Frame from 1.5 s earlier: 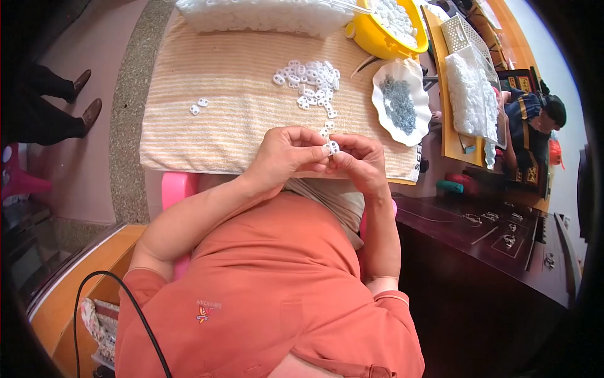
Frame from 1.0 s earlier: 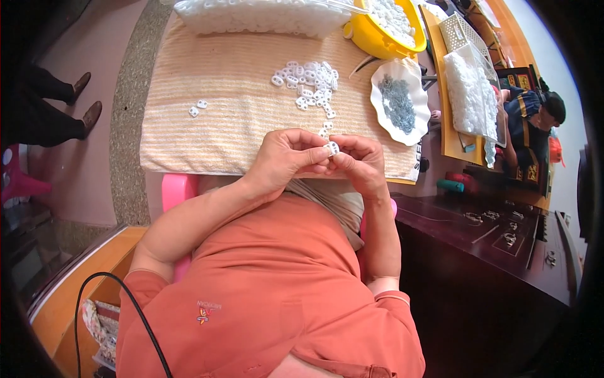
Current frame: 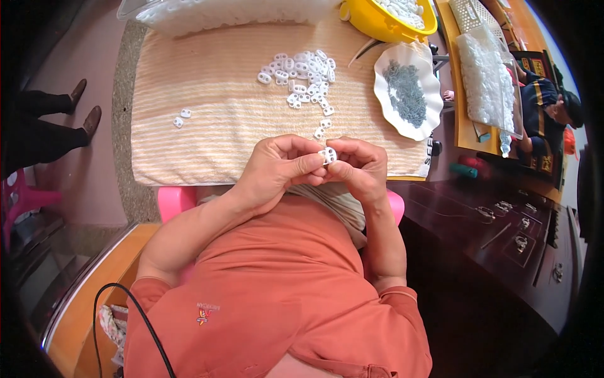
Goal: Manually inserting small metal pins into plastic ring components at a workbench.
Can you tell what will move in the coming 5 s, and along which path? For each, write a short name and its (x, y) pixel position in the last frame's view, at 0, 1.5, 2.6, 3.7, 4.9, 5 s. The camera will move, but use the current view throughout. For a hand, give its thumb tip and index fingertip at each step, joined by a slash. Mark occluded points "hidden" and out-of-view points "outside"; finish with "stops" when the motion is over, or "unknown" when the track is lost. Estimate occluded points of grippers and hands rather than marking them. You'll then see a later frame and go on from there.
white oval plastic cover: (329, 155) (329, 154) (333, 149) (358, 131) (341, 140) (342, 139)
right hand: (333, 164)/(329, 141) (330, 169)/(329, 143) (333, 160)/(332, 139) (354, 138)/(360, 120) (346, 147)/(344, 131) (344, 148)/(343, 131)

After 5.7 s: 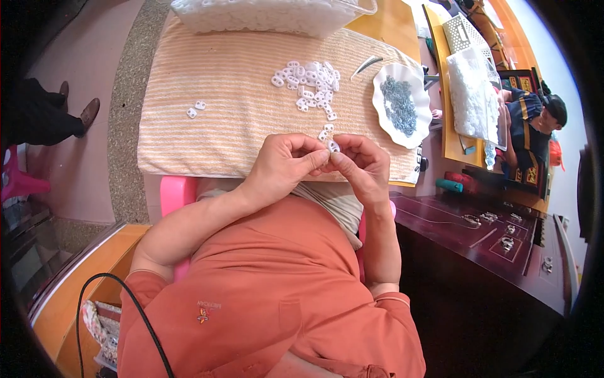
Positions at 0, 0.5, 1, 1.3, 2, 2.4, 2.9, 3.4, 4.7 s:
white oval plastic cover: (334, 147) (332, 147) (340, 138) (350, 132) stops
right hand: (337, 155)/(334, 140) (335, 156)/(334, 141) (342, 148)/(342, 134) (354, 136)/(355, 129) (340, 160)/(337, 157) (338, 155)/(334, 154) stops

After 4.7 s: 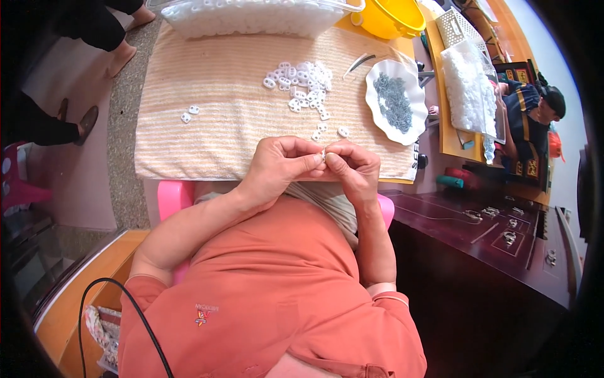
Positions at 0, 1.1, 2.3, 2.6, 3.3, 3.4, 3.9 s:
white oval plastic cover: (343, 131) (338, 137) (333, 153) (334, 153) (330, 155) stops
right hand: (330, 156)/(327, 151) (341, 141)/(344, 134) (334, 161)/(332, 142) (335, 161)/(331, 143) (333, 165)/(329, 145) stops

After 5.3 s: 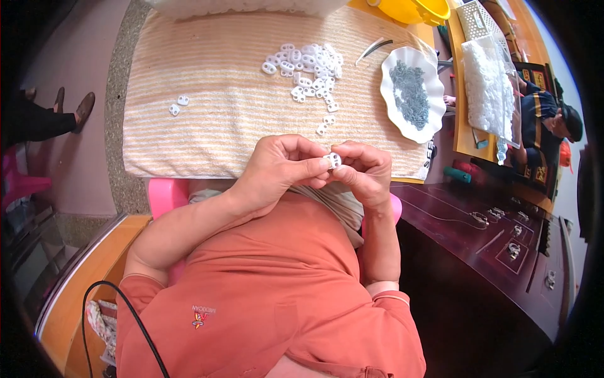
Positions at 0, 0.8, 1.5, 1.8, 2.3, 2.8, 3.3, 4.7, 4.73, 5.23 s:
white oval plastic cover: (334, 161) (334, 169) (349, 154) (394, 108) hidden hidden hidden hidden hidden hidden
small white plastic ring insert: (332, 107) (332, 107) (332, 107) (332, 107) (332, 107) (332, 107) (331, 110) (322, 143) stops
left hand: (325, 162)/(326, 156) (329, 169)/(324, 167) (330, 164)/(328, 163) (328, 160)/(327, 160) (322, 154)/(321, 153) (314, 132)/(311, 131) (313, 129)/(310, 128) (315, 139)/(317, 139) (316, 139)/(317, 139) unknown
right hand: (336, 173)/(335, 151) (334, 183)/(333, 157) (346, 164)/(350, 151) (392, 113)/(390, 105) (442, 0)/outside (352, 96)/(353, 84) (340, 112)/(341, 107) (405, 108)/(403, 100) (405, 108)/(403, 100) (402, 103)/(400, 99)

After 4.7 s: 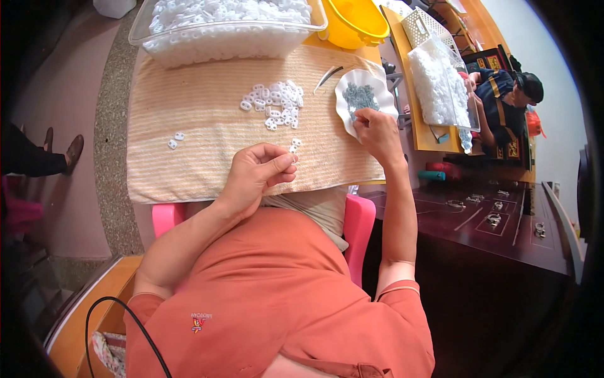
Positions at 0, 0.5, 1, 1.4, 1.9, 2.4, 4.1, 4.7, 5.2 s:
tiny metal pin: hidden hidden (360, 116) (326, 144) (301, 161) (301, 161) (300, 165) (300, 165) hidden
right hand: (361, 121)/(358, 115) (357, 117)/(356, 115) (366, 121)/(363, 115) (328, 148)/(328, 143) (304, 171)/(303, 166) (306, 164)/(303, 159) (304, 166)/(302, 164) (304, 165)/(301, 163) (311, 162)/(307, 156)

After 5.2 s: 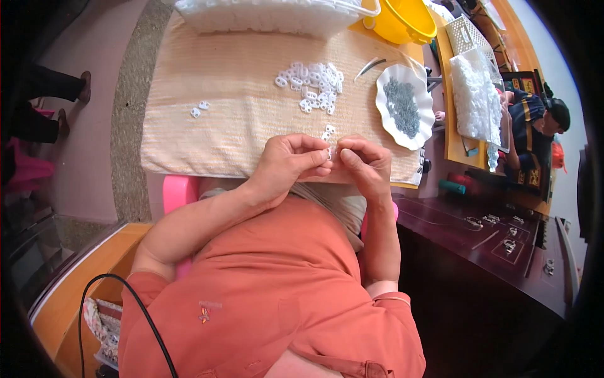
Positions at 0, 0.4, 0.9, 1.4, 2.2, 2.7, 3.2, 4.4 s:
white oval plastic cover: hidden hidden (334, 90) hidden hidden (354, 129) (350, 133) (340, 149)
right hand: (343, 154)/(339, 146) (347, 123)/(346, 115) (341, 94)/(343, 87) (355, 115)/(356, 107) (362, 136)/(360, 125) (358, 136)/(361, 125) (353, 135)/(355, 127) (341, 158)/(338, 140)

